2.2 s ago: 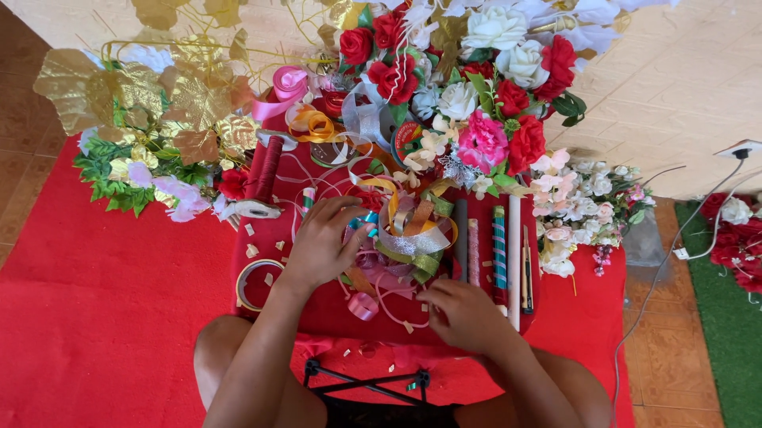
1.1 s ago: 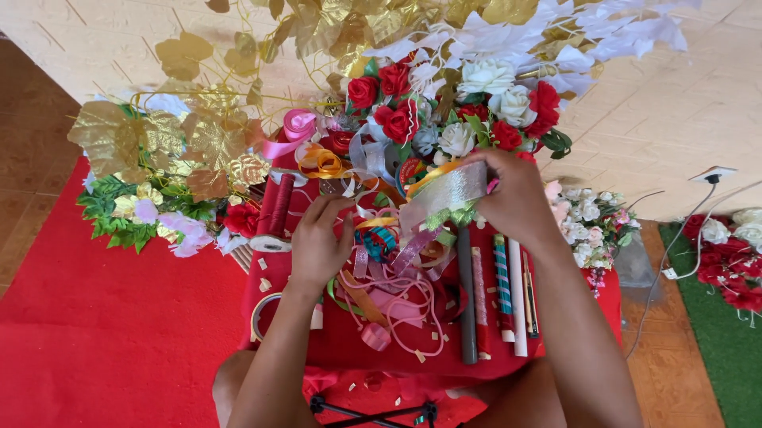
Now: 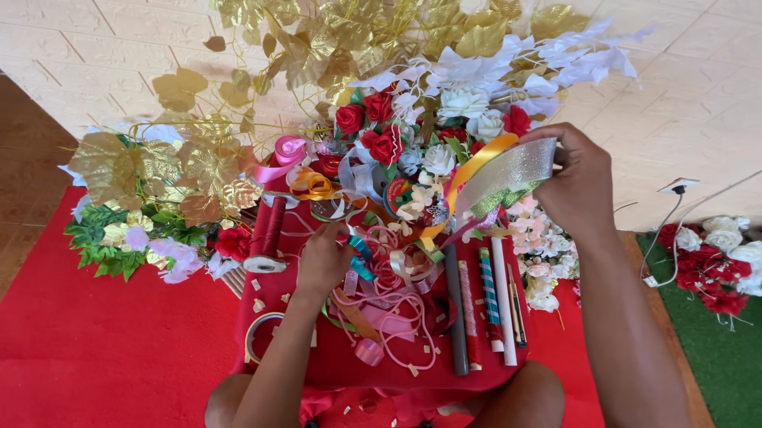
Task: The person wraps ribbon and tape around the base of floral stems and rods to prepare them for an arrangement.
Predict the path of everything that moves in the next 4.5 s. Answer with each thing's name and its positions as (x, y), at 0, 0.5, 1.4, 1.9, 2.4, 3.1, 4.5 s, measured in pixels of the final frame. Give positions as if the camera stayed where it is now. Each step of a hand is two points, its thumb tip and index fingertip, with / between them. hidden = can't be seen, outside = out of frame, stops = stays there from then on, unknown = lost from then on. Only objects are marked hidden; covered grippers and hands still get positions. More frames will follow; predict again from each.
bunch of orange, silver and green ribbons: (494, 178) (423, 263) (405, 258) (404, 260) (437, 252) (402, 279) (402, 274)
left hand: (348, 249)/(349, 235) (369, 306)/(382, 295) (395, 341)/(407, 333) (336, 320)/(345, 313) (372, 311)/(377, 298) (373, 283)/(375, 274) (309, 325)/(308, 318)
right hand: (527, 181)/(523, 140) (447, 267)/(427, 248) (398, 278)/(393, 255) (402, 258)/(398, 245) (458, 239)/(460, 223) (398, 304)/(400, 274) (313, 280)/(316, 265)

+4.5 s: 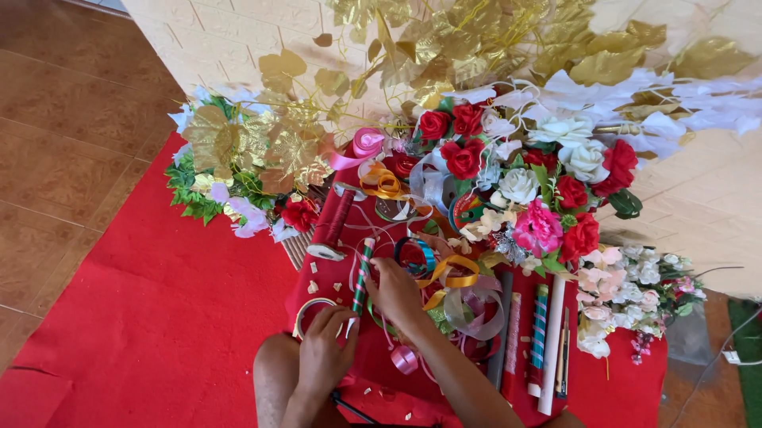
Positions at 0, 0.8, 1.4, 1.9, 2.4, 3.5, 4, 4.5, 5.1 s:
green and pink striped rod: (360, 289) (361, 281) (361, 277) (375, 287) (406, 309) (406, 309) (373, 280) (378, 288) (459, 363)
sheer pale pink ribbon strip: hidden (372, 223) (382, 207) (471, 263) (500, 275) (426, 359) (458, 340) (467, 341) (479, 308)
left hand: (356, 321)/(356, 315) (365, 315)/(355, 301) (368, 307)/(367, 300) (433, 296)/(403, 245) (462, 294)/(462, 304) (429, 361)/(430, 359) (367, 297)/(354, 275) (354, 296)/(352, 277) (397, 345)/(408, 316)
right hand: (365, 276)/(371, 262) (377, 232)/(380, 235) (403, 197)/(401, 197) (498, 238)/(493, 230) (547, 258)/(541, 259) (431, 362)/(429, 365) (466, 346)/(458, 349) (471, 345)/(464, 350) (484, 317)/(477, 321)

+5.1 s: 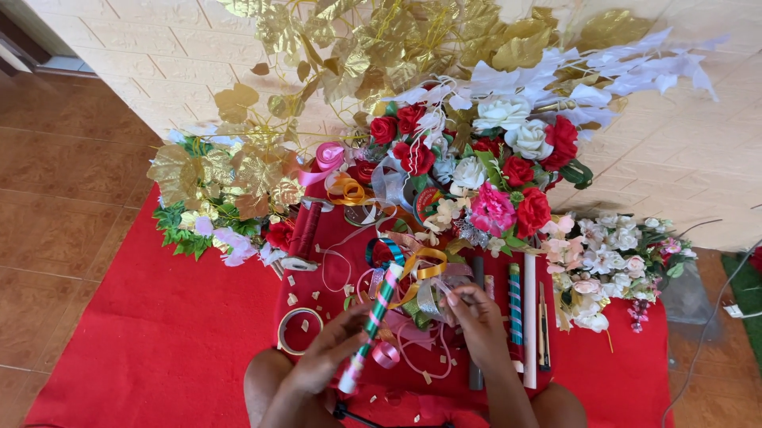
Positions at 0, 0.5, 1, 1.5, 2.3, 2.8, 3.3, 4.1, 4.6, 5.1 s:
green and pink striped rod: (371, 327) (380, 314) (396, 324) (398, 325) (392, 335) (378, 330) (386, 337) (409, 337) (409, 339) (406, 342)
sheer pale pink ribbon strip: (445, 291) (408, 348) (418, 329) (429, 333) (443, 331) (420, 339) (435, 336) (446, 335) (445, 335) (441, 331)
left hand: (366, 337)/(377, 309) (397, 322)/(398, 311) (416, 345)/(416, 329) (421, 350)/(421, 327) (402, 342)/(415, 331) (399, 341)/(400, 334) (404, 347)/(410, 335) (418, 358)/(412, 348) (416, 359)/(407, 343) (416, 363)/(417, 356)
right hand: (451, 299)/(445, 305) (412, 346)/(409, 344) (426, 322)/(420, 322) (432, 322)/(429, 315) (445, 319)/(443, 317) (419, 336)/(419, 332) (432, 335)/(439, 340) (449, 328)/(445, 327) (445, 326)/(442, 321) (440, 325)/(438, 316)

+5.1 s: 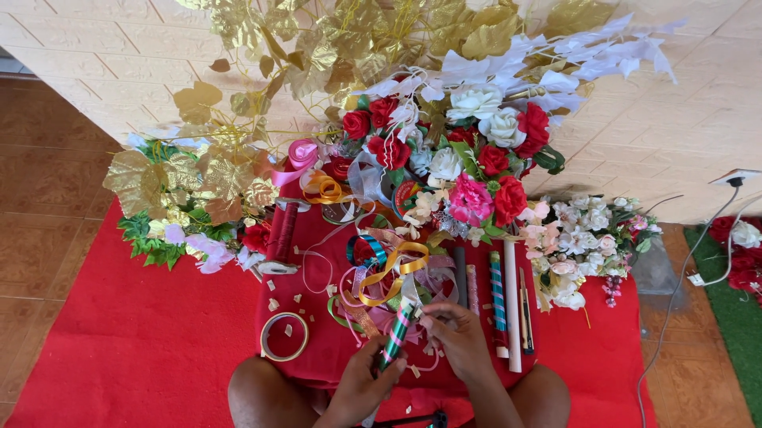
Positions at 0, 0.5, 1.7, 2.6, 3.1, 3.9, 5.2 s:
green and pink striped rod: (391, 348) (396, 347) (394, 352) (395, 372) (393, 360) (391, 358) (395, 341)
sheer pale pink ribbon strip: (426, 327) (426, 327) (416, 318) (413, 321) (414, 324) (411, 324) (404, 327)
left hand: (404, 360)/(404, 354) (402, 357)/(394, 339) (405, 360)/(392, 337) (402, 346)/(402, 331) (412, 349)/(401, 330) (407, 345)/(401, 326) (411, 333)/(404, 328)
right hand: (425, 320)/(422, 312) (426, 325)/(425, 321) (417, 321)/(417, 320) (416, 324)/(412, 315) (416, 326)/(411, 317) (417, 327)/(414, 321) (411, 335)/(408, 329)

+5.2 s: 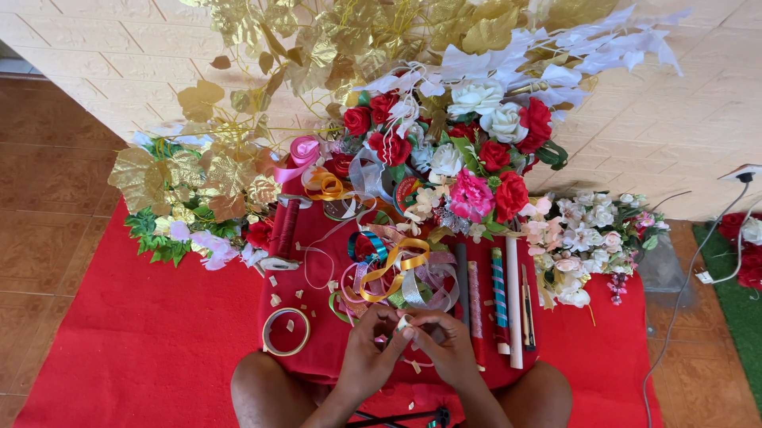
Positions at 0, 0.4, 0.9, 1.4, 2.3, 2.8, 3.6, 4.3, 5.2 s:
green and pink striped rod: (395, 336) (384, 365) (389, 364) (387, 367) (387, 369) (385, 366) (387, 354) (385, 374) (383, 372)
left hand: (411, 328)/(404, 323) (403, 321)/(402, 323) (398, 311)/(403, 314) (393, 312)/(398, 315) (390, 314)/(394, 319) (402, 325)/(404, 323) (397, 325)/(398, 321) stops

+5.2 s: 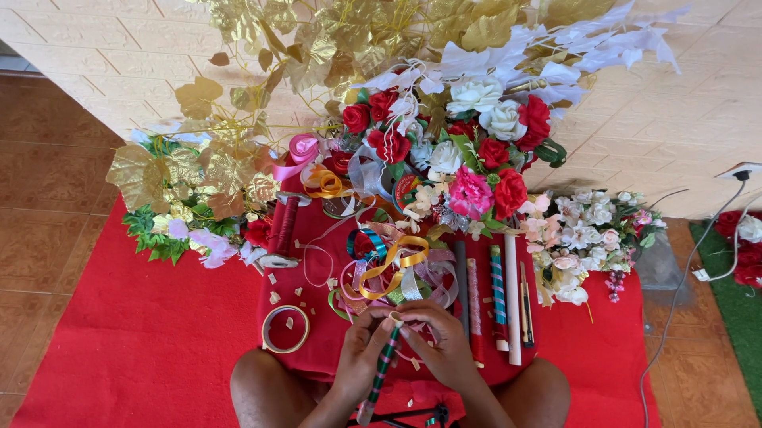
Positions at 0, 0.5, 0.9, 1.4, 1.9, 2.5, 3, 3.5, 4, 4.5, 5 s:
green and pink striped rod: (382, 369) (379, 371) (379, 373) (384, 375) (387, 371) (385, 365) (382, 360) (384, 363) (386, 357) (387, 369) (383, 392)
sheer pale pink ribbon strip: (398, 322) (394, 322) (396, 324) (400, 328) (404, 321) (402, 320) (404, 321) (399, 317) (404, 317) (402, 324) (399, 348)
left hand: (392, 321)/(400, 317) (393, 322)/(399, 323) (390, 322)/(398, 326) (396, 324)/(403, 322) (412, 342)/(411, 315) (402, 328)/(403, 319) (391, 323)/(400, 316) (400, 331)/(401, 321) (396, 326)/(396, 311) (405, 342)/(401, 323) (393, 359)/(400, 340)
right hand: (402, 328)/(397, 316) (399, 330)/(392, 318) (402, 326)/(394, 313) (401, 330)/(389, 312) (410, 325)/(401, 313) (409, 324)/(406, 310) (412, 323)/(407, 329) (408, 323)/(404, 327) (410, 321)/(405, 325) (411, 330)/(407, 332) (405, 358)/(403, 357)

